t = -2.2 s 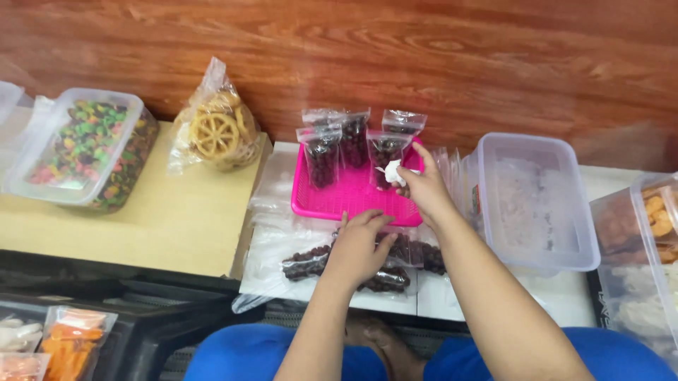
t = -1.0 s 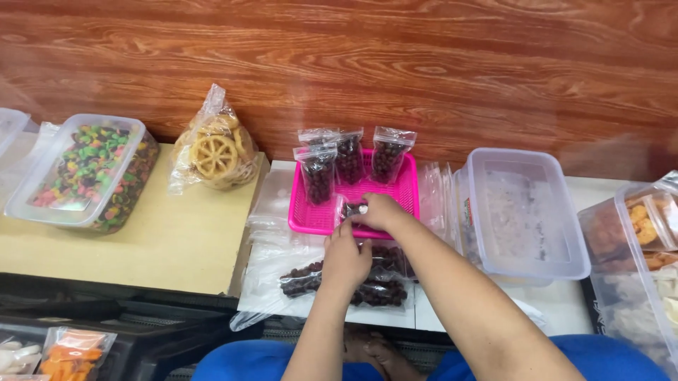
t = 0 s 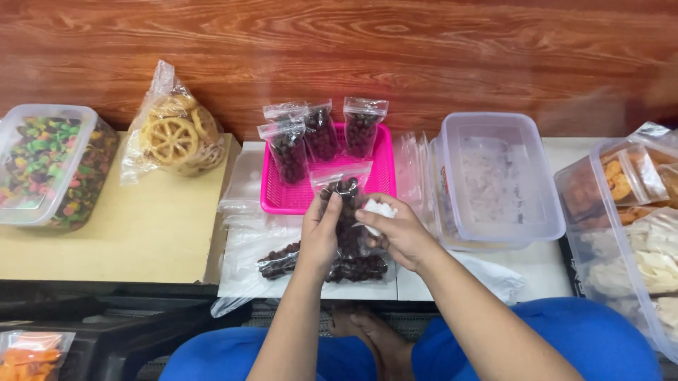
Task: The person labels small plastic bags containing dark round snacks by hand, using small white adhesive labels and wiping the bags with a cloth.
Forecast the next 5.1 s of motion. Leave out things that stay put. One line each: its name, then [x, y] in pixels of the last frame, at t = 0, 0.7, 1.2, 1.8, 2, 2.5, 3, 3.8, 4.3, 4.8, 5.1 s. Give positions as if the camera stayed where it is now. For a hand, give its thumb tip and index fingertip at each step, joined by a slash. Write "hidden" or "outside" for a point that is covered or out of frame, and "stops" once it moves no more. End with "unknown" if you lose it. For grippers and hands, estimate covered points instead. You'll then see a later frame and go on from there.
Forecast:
crumpled white wiping tissue: [377, 214] [384, 197] [380, 194] [356, 198] [365, 188] [363, 198] [384, 190] [377, 195] [359, 211] [349, 213] [349, 209]
zip bag of dark round snacks: [346, 206] [372, 220] [365, 231] [347, 230] [353, 228] [353, 225] [374, 238] [373, 239] [366, 228] [354, 227] [355, 228]
left hand: [337, 195]/[347, 186] [389, 228]/[375, 192] [352, 205]/[356, 184] [316, 206]/[326, 196] [327, 205]/[334, 194] [328, 197]/[334, 191] [379, 210]/[385, 195] [372, 200]/[379, 191] [352, 194]/[362, 181] [337, 195]/[342, 180] [341, 197]/[348, 186]
right hand: [353, 213]/[357, 202] [391, 207]/[383, 190] [381, 206]/[379, 192] [361, 210]/[355, 195] [368, 198]/[365, 183] [362, 211]/[358, 196] [384, 203]/[381, 187] [379, 205]/[376, 186] [361, 223]/[356, 202] [353, 225]/[345, 205] [353, 224]/[346, 202]

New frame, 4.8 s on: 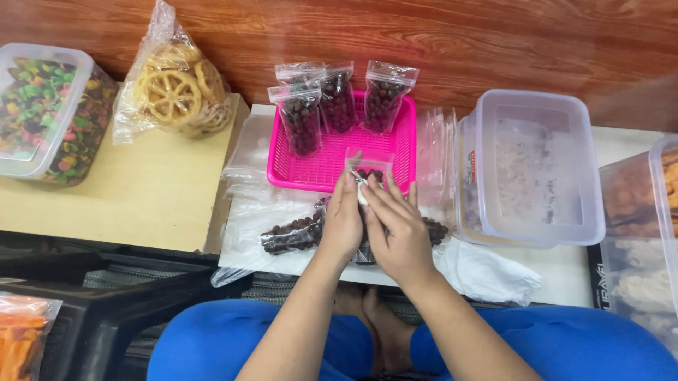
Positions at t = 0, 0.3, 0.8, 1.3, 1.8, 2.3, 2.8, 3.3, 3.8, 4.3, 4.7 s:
crumpled white wiping tissue: [362, 194] [362, 189] [357, 187] [351, 199] [346, 208] [349, 207] [390, 180] [431, 175] [399, 177] [391, 178] [388, 177]
zip bag of dark round snacks: [367, 210] [367, 210] [366, 199] [328, 182] [319, 181] [322, 173] [374, 209] [384, 212] [379, 222] [374, 223] [376, 228]
left hand: [350, 173]/[356, 155] [354, 175]/[362, 162] [340, 177]/[348, 164] [299, 160]/[331, 144] [288, 162]/[285, 142] [297, 159]/[286, 148] [358, 171]/[363, 165] [378, 177]/[381, 169] [407, 191]/[389, 157] [377, 179]/[380, 167] [381, 183]/[397, 172]
right hand: [365, 207]/[359, 185] [365, 206]/[360, 180] [362, 207]/[354, 175] [354, 217]/[350, 185] [350, 227]/[345, 197] [358, 226]/[344, 201] [394, 197]/[392, 165] [437, 174]/[430, 172] [401, 190]/[394, 171] [388, 195]/[390, 165] [391, 195]/[389, 165]

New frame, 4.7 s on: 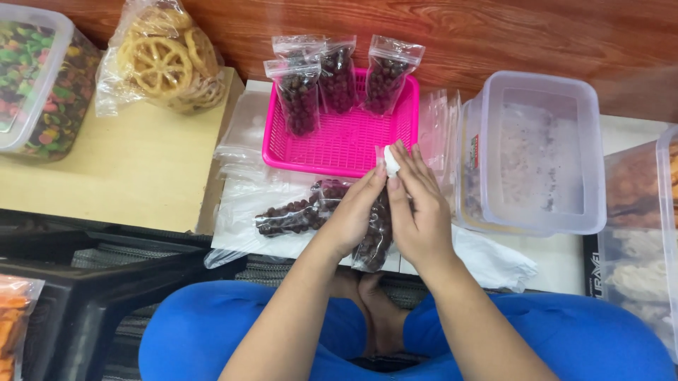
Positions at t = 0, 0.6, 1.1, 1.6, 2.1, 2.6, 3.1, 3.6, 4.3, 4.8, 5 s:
crumpled white wiping tissue: [391, 161] [384, 161] [381, 167] [378, 170] [396, 159] [393, 162] [394, 161] [395, 168] [406, 157] [348, 186] [370, 167]
zip bag of dark round snacks: [376, 214] [366, 209] [368, 215] [370, 211] [374, 207] [377, 216] [370, 216] [375, 221] [375, 208] [350, 181] [361, 195]
left hand: [383, 167]/[399, 156] [362, 154]/[378, 141] [375, 175]/[388, 173] [377, 165]/[395, 166] [371, 168]/[390, 165] [386, 179]/[403, 187] [383, 172]/[401, 176] [395, 183]/[405, 191] [376, 166]/[397, 166] [330, 141]/[360, 125] [355, 147]/[370, 138]
right hand: [393, 179]/[392, 148] [385, 175]/[383, 149] [382, 177]/[380, 159] [380, 182]/[376, 161] [399, 169]/[396, 152] [397, 170]/[391, 153] [400, 163]/[391, 153] [403, 169]/[395, 159] [410, 161]/[407, 149] [351, 203]/[341, 184] [373, 187]/[370, 158]

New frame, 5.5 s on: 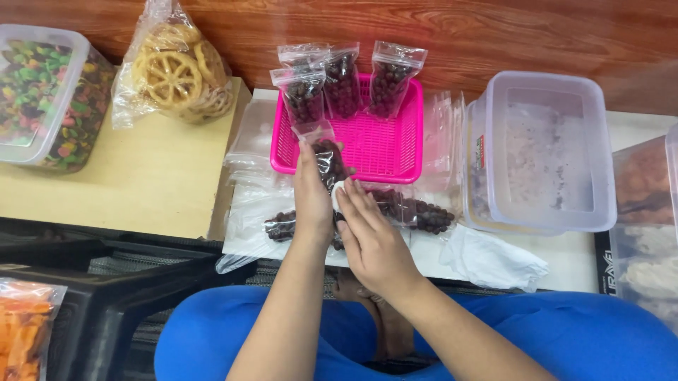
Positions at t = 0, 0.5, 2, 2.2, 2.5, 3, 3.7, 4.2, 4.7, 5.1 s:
crumpled white wiping tissue: [338, 193] [343, 190] [393, 166] [363, 178] [370, 172] [390, 169] [406, 176] [380, 194] [385, 199] [360, 212]
zip bag of dark round snacks: [329, 175] [339, 179] [385, 210] [360, 196] [368, 195] [375, 191] [373, 202] [328, 206] [317, 206] [315, 205]
left hand: [299, 142]/[323, 132] [322, 145]/[350, 141] [376, 171]/[392, 179] [342, 156]/[355, 153] [356, 160]/[367, 153] [365, 159]/[373, 145] [386, 218]/[393, 170] [337, 217]/[357, 170] [316, 222]/[323, 191] [316, 214]/[323, 187]
right hand: [340, 223]/[336, 189] [334, 234]/[339, 186] [379, 190]/[391, 152] [347, 217]/[361, 168] [346, 219]/[371, 161] [375, 198]/[386, 151] [397, 190]/[406, 166] [363, 199]/[374, 185] [376, 194]/[373, 195] [354, 212]/[354, 208]

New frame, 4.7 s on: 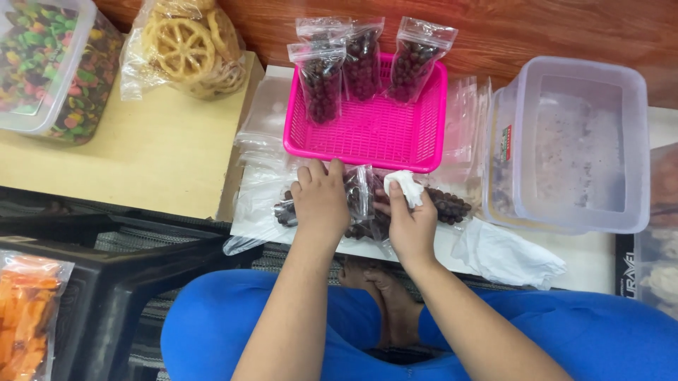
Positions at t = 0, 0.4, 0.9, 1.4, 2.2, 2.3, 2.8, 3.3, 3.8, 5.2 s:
crumpled white wiping tissue: [404, 187] [377, 199] [390, 187] [389, 184] [324, 106] [318, 87] [323, 97] [449, 186] [438, 174] [425, 159]
zip bag of dark round snacks: [331, 192] [328, 191] [325, 185] [321, 185] [315, 185] stops
zip bag of dark round snacks: [320, 84] [320, 84] [320, 84] [320, 84] [320, 84] [318, 84] [325, 94] [409, 186] [412, 210] [396, 207]
left hand: [330, 208]/[338, 176] [330, 199]/[338, 172] [323, 197]/[328, 165] [327, 206]/[328, 167] [350, 183]/[343, 160] [353, 180]/[344, 158] [347, 146]/[314, 141] [407, 198]/[416, 132] [425, 163]/[436, 160] [371, 148]/[401, 125]
right hand: [395, 182]/[391, 183] [371, 200]/[371, 195] [384, 191]/[390, 185] [382, 186]/[387, 185] [321, 113]/[317, 96] [314, 97]/[314, 88] [331, 104]/[315, 97] [433, 193]/[428, 185] [447, 179]/[433, 153] [424, 172]/[415, 145]

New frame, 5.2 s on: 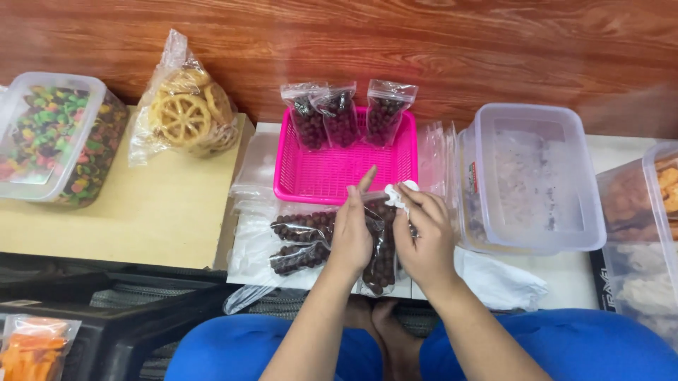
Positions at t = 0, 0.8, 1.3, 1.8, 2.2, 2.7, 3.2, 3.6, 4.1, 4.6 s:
crumpled white wiping tissue: [400, 197] [389, 198] [381, 206] [412, 204] [420, 207] [425, 206] [407, 214] [409, 210] stops
zip bag of dark round snacks: [379, 242] [378, 242] [377, 250] [383, 246] [381, 240] [385, 233] [386, 239] [391, 238] [383, 229] [382, 228]
left hand: [351, 192]/[377, 170] [362, 192]/[382, 166] [368, 192]/[395, 179] [380, 204]/[392, 178] [414, 240]/[404, 200] [424, 245]/[409, 211] [423, 244]/[400, 226] [432, 257]/[410, 219] [419, 246]/[400, 209] [419, 240]/[400, 204]
right hand: [401, 208]/[391, 186] [386, 216]/[387, 193] [363, 243]/[370, 202] [398, 210]/[397, 202] [410, 211]/[405, 208] [415, 210]/[409, 201] [407, 220]/[395, 206] [403, 214]/[397, 203] [402, 213]/[398, 206] [402, 210]/[398, 198]

